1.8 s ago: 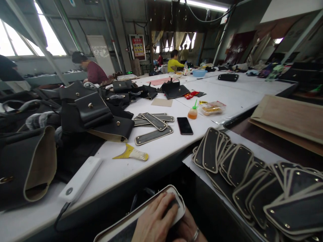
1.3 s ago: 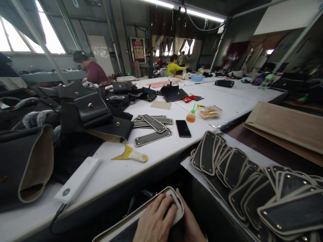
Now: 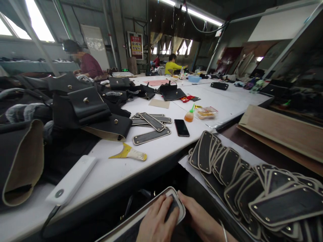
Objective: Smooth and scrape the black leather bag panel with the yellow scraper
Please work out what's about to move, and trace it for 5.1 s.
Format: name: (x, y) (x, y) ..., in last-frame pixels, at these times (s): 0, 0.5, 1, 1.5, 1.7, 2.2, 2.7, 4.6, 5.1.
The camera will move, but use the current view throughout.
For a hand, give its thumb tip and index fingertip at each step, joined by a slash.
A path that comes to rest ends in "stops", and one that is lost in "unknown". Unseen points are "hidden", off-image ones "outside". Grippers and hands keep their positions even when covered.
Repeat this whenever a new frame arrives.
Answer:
black leather bag panel with cream edging: (139, 222) (136, 225) (135, 222) (137, 223) (138, 221) (138, 221) (128, 229) (144, 226) (154, 219)
left hand: (174, 222)/(178, 206) (177, 221)/(178, 204) (172, 215)/(175, 202) (176, 220)/(177, 205) (172, 217)/(175, 204) (167, 211)/(175, 205) (169, 227)/(169, 197) (124, 232)/(127, 207) (149, 204)/(159, 201)
right hand: (179, 191)/(168, 196) (176, 199)/(167, 197) (176, 196)/(168, 194) (182, 195)/(171, 193) (179, 193)/(171, 194) (173, 192)/(166, 197) (170, 192)/(167, 202) (158, 177)/(158, 198) unknown

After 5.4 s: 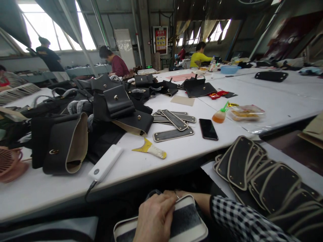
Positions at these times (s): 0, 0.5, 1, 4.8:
black leather bag panel with cream edging: (172, 222) (169, 230) (164, 235) outside
left hand: (169, 206)/(179, 204) (170, 212)/(180, 211) (171, 219)/(180, 209) unknown

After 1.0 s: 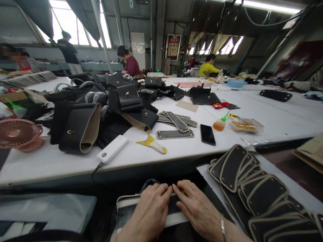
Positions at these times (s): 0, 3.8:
black leather bag panel with cream edging: (159, 211) (134, 220)
right hand: (181, 201)/(172, 188) (126, 201)/(118, 197)

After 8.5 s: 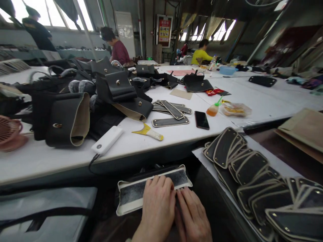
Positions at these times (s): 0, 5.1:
black leather bag panel with cream edging: (151, 189) (166, 185)
left hand: (169, 189)/(173, 194) (211, 187)/(192, 193)

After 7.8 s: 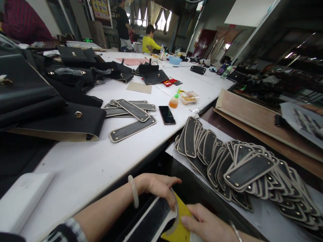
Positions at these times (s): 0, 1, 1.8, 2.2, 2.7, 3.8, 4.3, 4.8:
black leather bag panel with cream edging: (150, 221) (142, 227) outside (141, 236) outside (151, 230) (151, 234) (150, 240)
yellow scraper: (184, 224) (168, 225) (202, 229) (183, 199) (181, 196) (171, 182) (174, 186) (174, 189)
left hand: (174, 217)/(180, 181) (181, 194)/(178, 182) (172, 188)/(173, 193) (165, 193)/(173, 194) (163, 197)/(167, 201) (161, 195)/(164, 179) (162, 194)/(166, 194) (162, 196)/(164, 200)
right hand: (177, 220)/(180, 229) (166, 212)/(168, 236) (190, 227)/(176, 229) (176, 197)/(167, 194) (176, 200)/(171, 189) (155, 176)/(164, 171) (156, 178)/(166, 175) (156, 179)/(167, 179)

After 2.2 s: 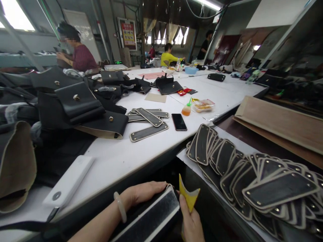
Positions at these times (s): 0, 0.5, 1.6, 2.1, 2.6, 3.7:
black leather bag panel with cream edging: (149, 216) (150, 224) (156, 211) (157, 214) (156, 218) (150, 226)
yellow scraper: (189, 198) (187, 194) (178, 180) (180, 184) (180, 187) (186, 184)
left hand: (170, 184)/(178, 189) (168, 187)/(173, 196) (167, 186)/(171, 175) (168, 186)/(172, 188) (167, 187)/(170, 192) (166, 189)/(158, 201)
right hand: (182, 194)/(175, 193) (181, 196)/(178, 189) (163, 172)/(173, 171) (164, 174)/(174, 175) (164, 175)/(175, 178) (183, 169)/(174, 183)

